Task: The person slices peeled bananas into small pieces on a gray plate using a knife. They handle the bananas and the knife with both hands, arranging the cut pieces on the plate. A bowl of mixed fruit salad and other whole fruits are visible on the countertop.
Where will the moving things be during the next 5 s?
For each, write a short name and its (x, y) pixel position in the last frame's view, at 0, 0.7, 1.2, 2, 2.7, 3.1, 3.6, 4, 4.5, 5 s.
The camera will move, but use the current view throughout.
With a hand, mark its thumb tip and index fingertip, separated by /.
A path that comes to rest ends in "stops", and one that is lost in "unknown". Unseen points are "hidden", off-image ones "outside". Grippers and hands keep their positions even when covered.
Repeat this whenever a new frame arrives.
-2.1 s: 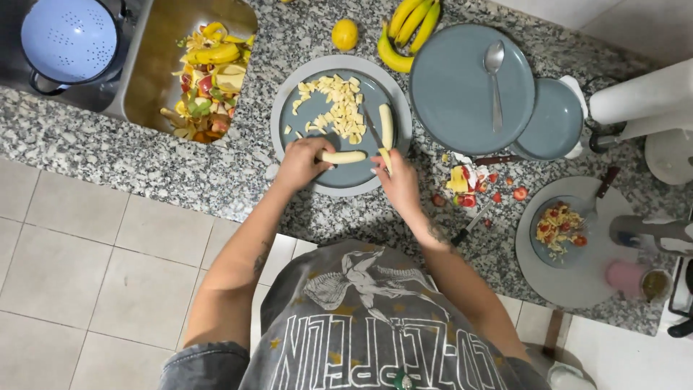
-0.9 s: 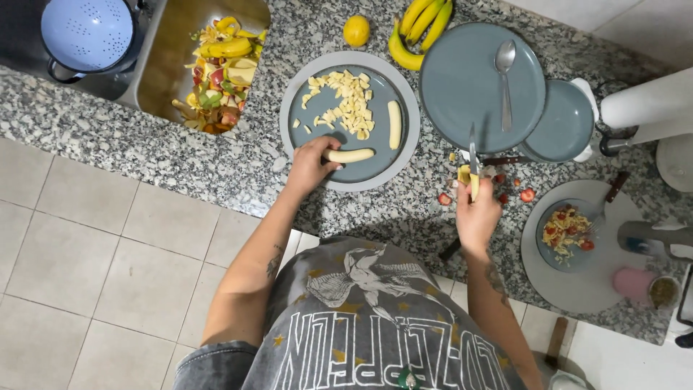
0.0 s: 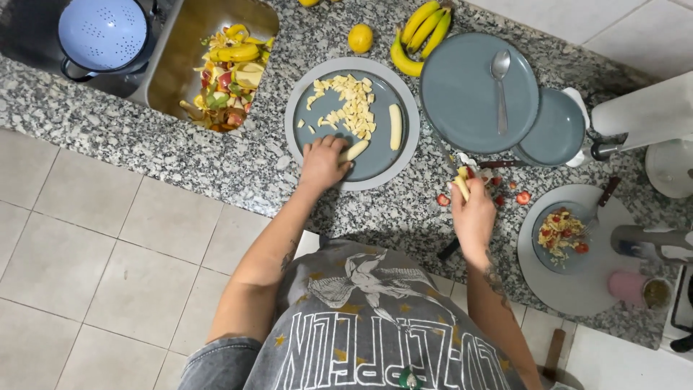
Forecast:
yellow-handled knife: (457, 177) (505, 147) (413, 121) (389, 119) (371, 128) (362, 131) (354, 139) (344, 144) (339, 161) (377, 150)
peeled banana piece: (351, 153) (355, 141) (370, 138) (375, 138) (373, 135) (375, 134) (368, 125) (358, 122) (339, 141) (344, 161)
left hand: (349, 166)/(346, 147) (351, 150)/(355, 144) (364, 148)/(373, 133) (370, 147)/(376, 129) (372, 142)/(373, 127) (375, 142)/(379, 130) (370, 136)/(366, 116) (362, 130)/(357, 109) (326, 133)/(340, 129) (346, 153)/(346, 147)
right hand: (448, 186)/(462, 187) (492, 169)/(474, 177) (417, 135)/(404, 140) (380, 144)/(402, 142) (356, 176)/(382, 148) (352, 177)/(378, 158) (360, 168)/(370, 157) (361, 166)/(361, 157) (349, 165)/(355, 186) (356, 172)/(375, 172)

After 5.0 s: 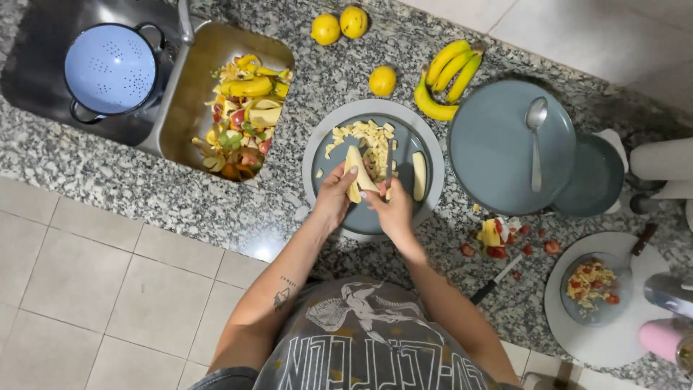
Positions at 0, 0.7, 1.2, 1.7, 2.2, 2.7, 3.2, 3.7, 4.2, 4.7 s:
yellow-handled knife: (389, 173) (401, 160) (376, 165) (373, 163) (371, 160) (370, 157) (365, 155) (361, 155) (360, 156) (354, 158)
peeled banana piece: (353, 178) (352, 162) (354, 161) (353, 160) (350, 158) (346, 154) (343, 154) stops
peeled banana half, split lengthwise: (364, 177) (383, 129) stops
left hand: (357, 169)/(358, 161) (352, 172)/(354, 155) (353, 167)/(351, 156) (352, 165)/(351, 156) (352, 164)/(349, 155) (352, 166)/(345, 143) (338, 162)/(336, 152) stops
right hand: (363, 192)/(383, 196) (404, 192)/(400, 162) (388, 193)/(379, 167) (386, 195)/(375, 168) (386, 190)/(375, 164) (385, 188)/(374, 161) (381, 182)/(368, 158) (376, 184)/(364, 159) (376, 185)/(364, 160) (371, 188)/(358, 162)

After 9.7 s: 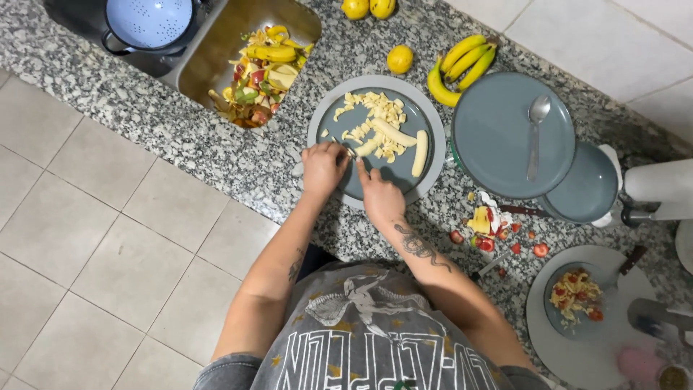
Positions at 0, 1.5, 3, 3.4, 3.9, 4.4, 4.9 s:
yellow-handled knife: (356, 158) hidden (383, 160) (381, 162) stops
peeled banana half, split lengthwise: (393, 133) hidden (364, 154) (365, 156) (364, 156) stops
left hand: (348, 160)/(344, 154) (390, 143)/(401, 127) (359, 164)/(361, 153) stops
right hand: (375, 186)/(360, 162) (377, 192)/(370, 181) (400, 184)/(390, 164) (395, 188)/(385, 168) stops

